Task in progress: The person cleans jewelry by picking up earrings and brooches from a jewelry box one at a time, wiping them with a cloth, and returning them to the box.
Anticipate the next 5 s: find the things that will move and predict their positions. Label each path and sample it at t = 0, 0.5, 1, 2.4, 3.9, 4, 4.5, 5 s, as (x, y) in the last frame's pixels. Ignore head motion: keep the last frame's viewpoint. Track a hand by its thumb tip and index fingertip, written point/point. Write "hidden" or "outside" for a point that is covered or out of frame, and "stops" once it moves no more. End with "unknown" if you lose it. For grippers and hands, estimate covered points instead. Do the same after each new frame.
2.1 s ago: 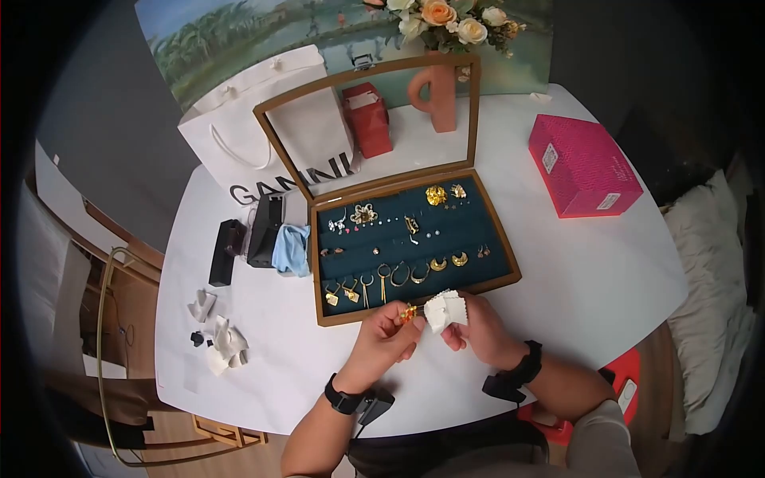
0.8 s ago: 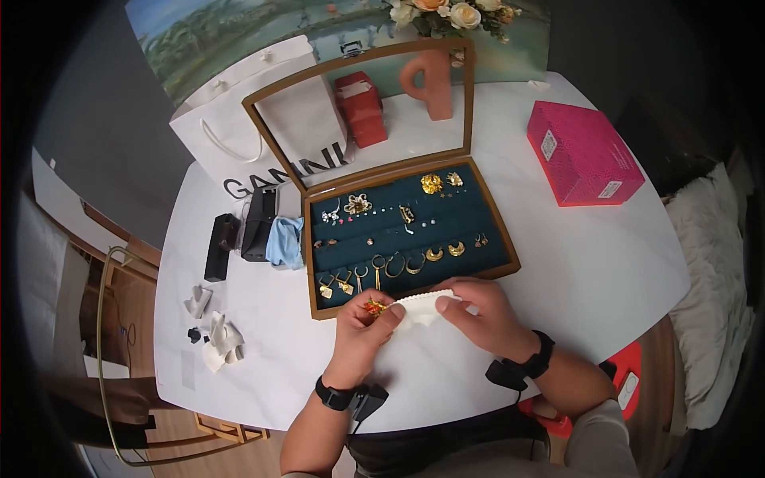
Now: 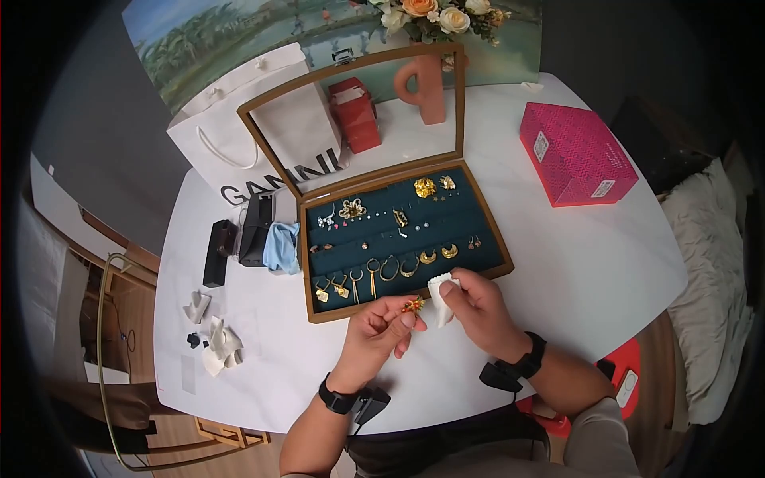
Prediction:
gold and red beaded brooch: (415, 305) hidden hidden hidden (408, 322) (411, 310) (413, 320) (415, 329)
white polishing cloth: (442, 298) (423, 310) (420, 312) (423, 318) (432, 316) (432, 318) (423, 325) (425, 311)
left hand: (410, 314)/(418, 304) (412, 313)/(423, 318) (410, 315)/(423, 313) (410, 316)/(416, 307) (420, 329)/(421, 302) (414, 323)/(413, 297) (407, 314)/(410, 300) (415, 324)/(417, 311)
right hand: (443, 289)/(441, 298) (433, 309)/(426, 306) (426, 309)/(436, 297) (424, 310)/(420, 327) (431, 300)/(424, 321) (432, 300)/(425, 320) (425, 311)/(410, 322) (429, 304)/(424, 315)

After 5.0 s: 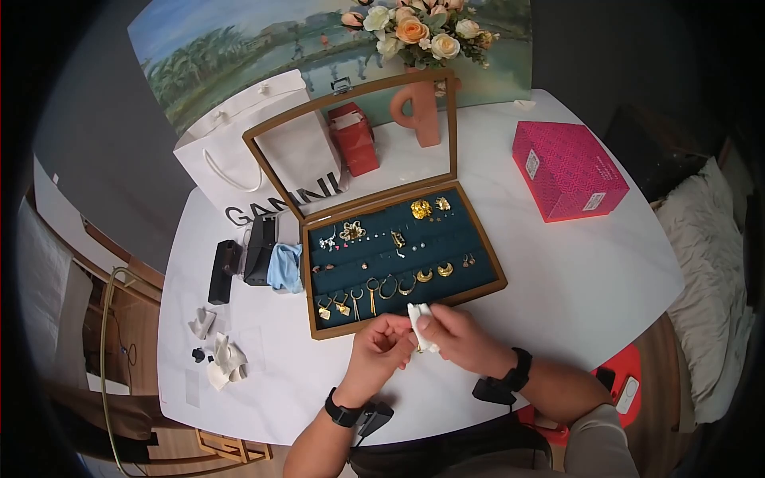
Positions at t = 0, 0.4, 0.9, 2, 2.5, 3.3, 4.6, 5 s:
gold and red beaded brooch: (412, 343) (414, 350) (410, 343) (404, 327) (398, 323) (418, 340) (418, 342) hidden
white polishing cloth: (422, 326) (429, 320) (422, 339) (426, 331) (422, 332) (417, 320) (417, 320) (411, 338)
right hand: (425, 319)/(421, 329) (429, 312)/(432, 326) (420, 330)/(418, 345) (426, 317)/(421, 330) (426, 317)/(429, 327) (422, 322)/(430, 312) (426, 328)/(424, 322) (415, 337)/(419, 326)

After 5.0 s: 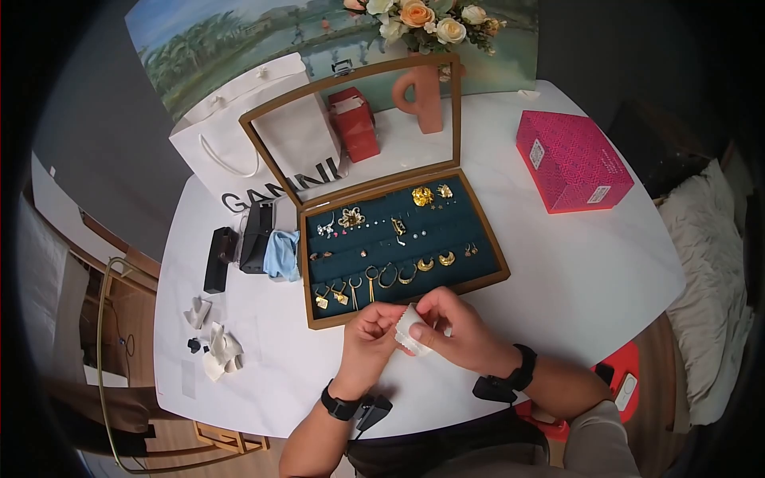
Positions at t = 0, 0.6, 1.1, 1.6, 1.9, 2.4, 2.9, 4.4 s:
white polishing cloth: (411, 330) (425, 334) (425, 333) (416, 331) (423, 329) (415, 330) (419, 322) (421, 316)
left hand: (405, 324)/(408, 311) (411, 331)/(415, 316) (417, 335)/(419, 315) (404, 324)/(405, 301) (412, 328)/(412, 309) (400, 321)/(398, 316) (404, 322)/(397, 325) (405, 323)/(411, 308)
right hand: (416, 328)/(420, 317) (423, 322)/(428, 326) (423, 317)/(428, 328) (422, 313)/(422, 326) (424, 312)/(425, 323) (419, 316)/(422, 325) (423, 312)/(424, 320) (419, 323)/(424, 314)

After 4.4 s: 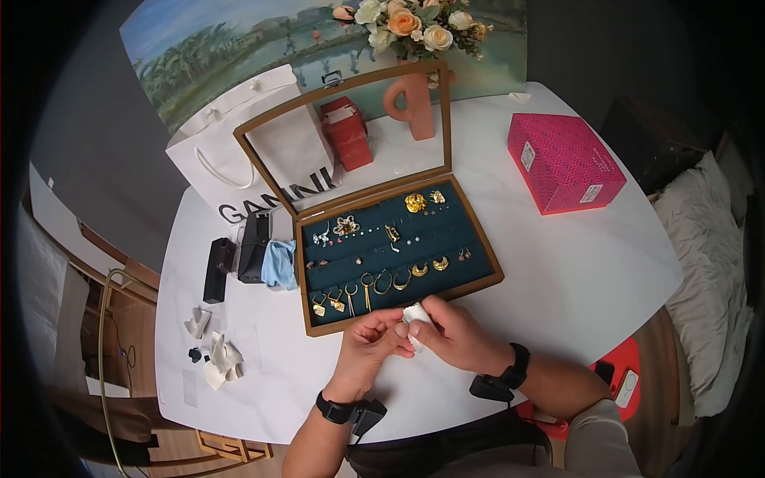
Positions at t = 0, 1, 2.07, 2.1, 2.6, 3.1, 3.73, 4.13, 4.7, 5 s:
gold and red beaded brooch: hidden (402, 320) (416, 328) (416, 329) (420, 342) (406, 325) hidden hidden (411, 342) (403, 341)
left hand: (400, 327)/(406, 313) (401, 329)/(404, 314) (405, 335)/(406, 326) (406, 336)/(408, 327) (410, 338)/(417, 325) (397, 321)/(401, 315) (400, 323)/(398, 311) (399, 323)/(397, 313) (406, 329)/(408, 314) (398, 325)/(400, 314)
right hand: (414, 327)/(419, 319) (417, 321)/(423, 325) (423, 309)/(429, 319) (424, 308)/(429, 318) (422, 311)/(426, 319) (433, 305)/(425, 333) (422, 322)/(408, 329) (416, 325)/(410, 335) (419, 317)/(426, 327) (417, 319)/(420, 333)

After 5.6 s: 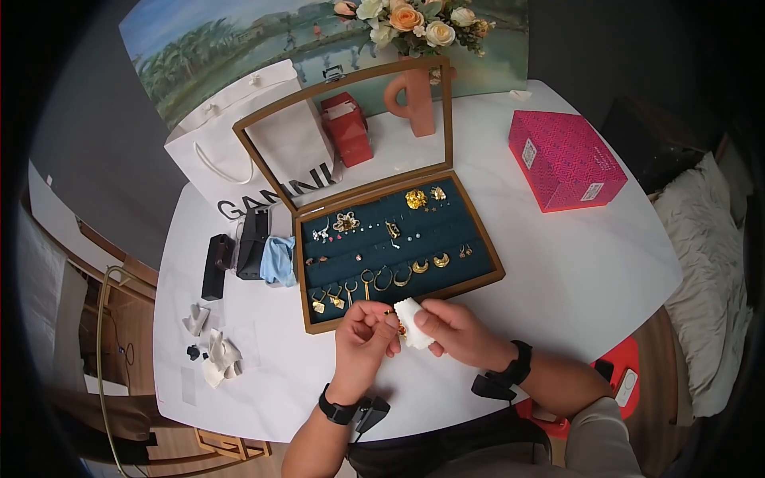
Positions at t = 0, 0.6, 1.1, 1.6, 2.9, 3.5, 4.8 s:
gold and red beaded brooch: (400, 329) (399, 319) (397, 312) (398, 310) (396, 311) (392, 311) (410, 326)
white polishing cloth: (412, 324) (410, 327) (417, 315) (422, 314) (417, 320) (415, 323) (429, 312)
left hand: (394, 319)/(391, 313) (394, 319)/(387, 315) (393, 317)/(383, 314) (394, 318)/(382, 313) (398, 322)/(386, 315) (395, 319)/(394, 305) (403, 325)/(408, 305)
right hand: (418, 317)/(415, 330) (413, 325)/(417, 332) (421, 311)/(422, 323) (427, 301)/(423, 321) (420, 311)/(418, 324) (419, 314)/(420, 327) (434, 291)/(428, 308)

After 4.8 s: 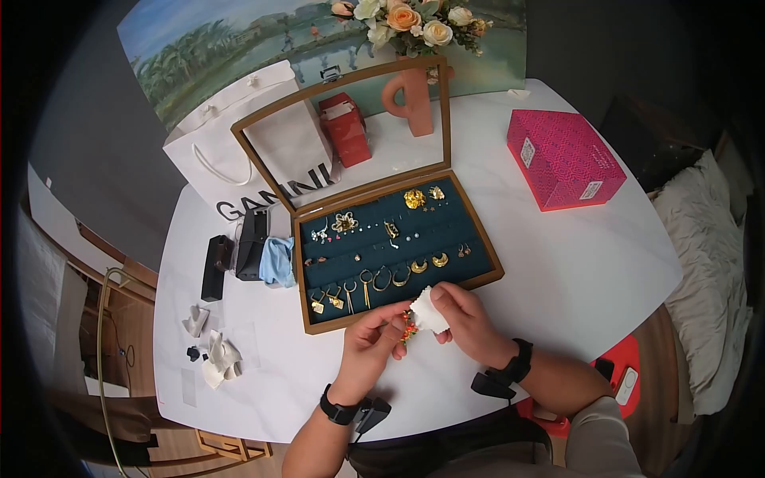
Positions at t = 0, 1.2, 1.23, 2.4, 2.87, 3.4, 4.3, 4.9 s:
gold and red beaded brooch: (409, 326) (407, 335) (407, 335) (397, 311) (384, 306) (385, 306) (357, 298) (364, 298)
white polishing cloth: (428, 312) (415, 318) (415, 318) (415, 321) (409, 306) (417, 322) (401, 329) (399, 321)
left hand: (402, 324)/(407, 305) (402, 322)/(404, 321) (402, 322)/(404, 321) (389, 316)/(393, 304) (374, 311)/(377, 299) (377, 312)/(381, 300) (350, 304)/(352, 296) (359, 304)/(361, 299)
right hand: (433, 291)/(427, 307) (417, 313)/(428, 305) (417, 314)/(429, 305) (419, 315)/(423, 318) (423, 309)/(431, 311) (428, 308)/(440, 319) (409, 335)/(419, 332) (427, 313)/(438, 312)

